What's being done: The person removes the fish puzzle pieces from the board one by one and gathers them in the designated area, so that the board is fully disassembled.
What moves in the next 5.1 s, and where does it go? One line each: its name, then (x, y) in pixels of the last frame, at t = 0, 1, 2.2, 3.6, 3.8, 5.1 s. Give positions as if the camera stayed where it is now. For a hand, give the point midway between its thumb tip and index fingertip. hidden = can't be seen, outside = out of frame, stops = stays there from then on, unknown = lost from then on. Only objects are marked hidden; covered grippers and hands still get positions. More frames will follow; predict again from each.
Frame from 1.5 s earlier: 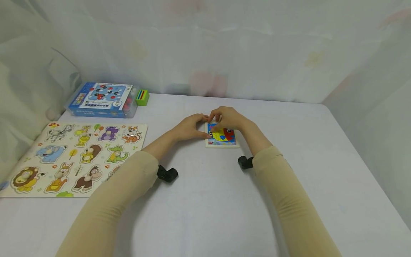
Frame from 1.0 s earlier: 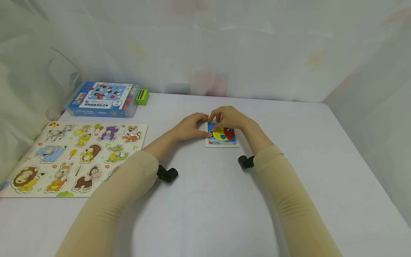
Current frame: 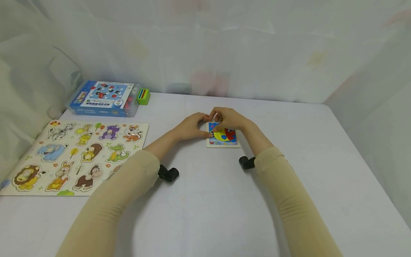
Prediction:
blue corner puzzle piece: (213, 125) (212, 124) (229, 113) (251, 114) stops
right hand: (208, 125) (209, 121) (224, 109) (250, 111) (250, 111) (249, 106)

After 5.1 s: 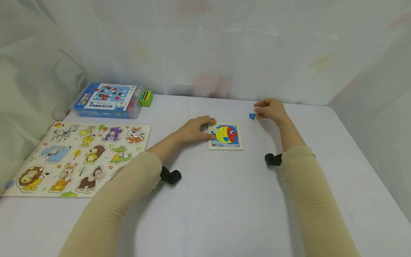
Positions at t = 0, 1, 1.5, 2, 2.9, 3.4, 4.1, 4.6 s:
right hand: (251, 108) (222, 118) (218, 127) (217, 129) (217, 130) (217, 130) (219, 124) (219, 124)

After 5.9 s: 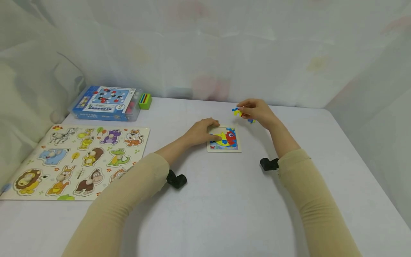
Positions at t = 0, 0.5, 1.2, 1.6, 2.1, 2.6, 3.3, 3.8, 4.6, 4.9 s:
blue and yellow edge puzzle piece: (238, 112) (254, 113) (260, 117) (261, 120) stops
right hand: (235, 108) (252, 108) (261, 113) (262, 116) (262, 117) (264, 110) (239, 112) (229, 120) (226, 131) (226, 133)

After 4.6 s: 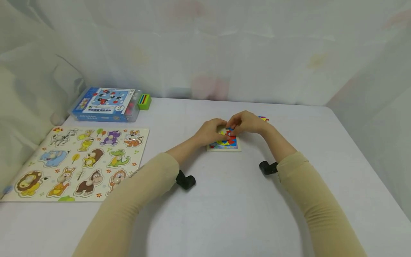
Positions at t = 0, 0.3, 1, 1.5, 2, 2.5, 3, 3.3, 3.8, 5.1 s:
red and blue fish-eye puzzle piece: (231, 131) (231, 132) (230, 131) (230, 130) (230, 131) (231, 129) (230, 129) (235, 124) (251, 117) (273, 120)
right hand: (225, 131) (225, 132) (225, 133) (226, 130) (226, 131) (227, 128) (226, 126) (232, 121) (248, 113) (272, 117)

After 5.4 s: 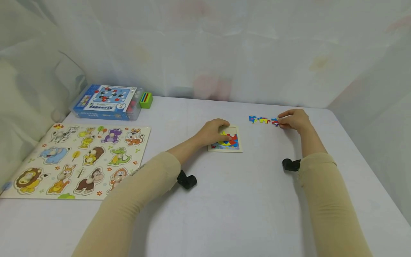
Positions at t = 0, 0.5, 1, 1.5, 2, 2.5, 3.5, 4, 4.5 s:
right hand: (274, 118) (275, 119) (275, 115) (260, 111) (239, 114) (219, 123) (211, 137) stops

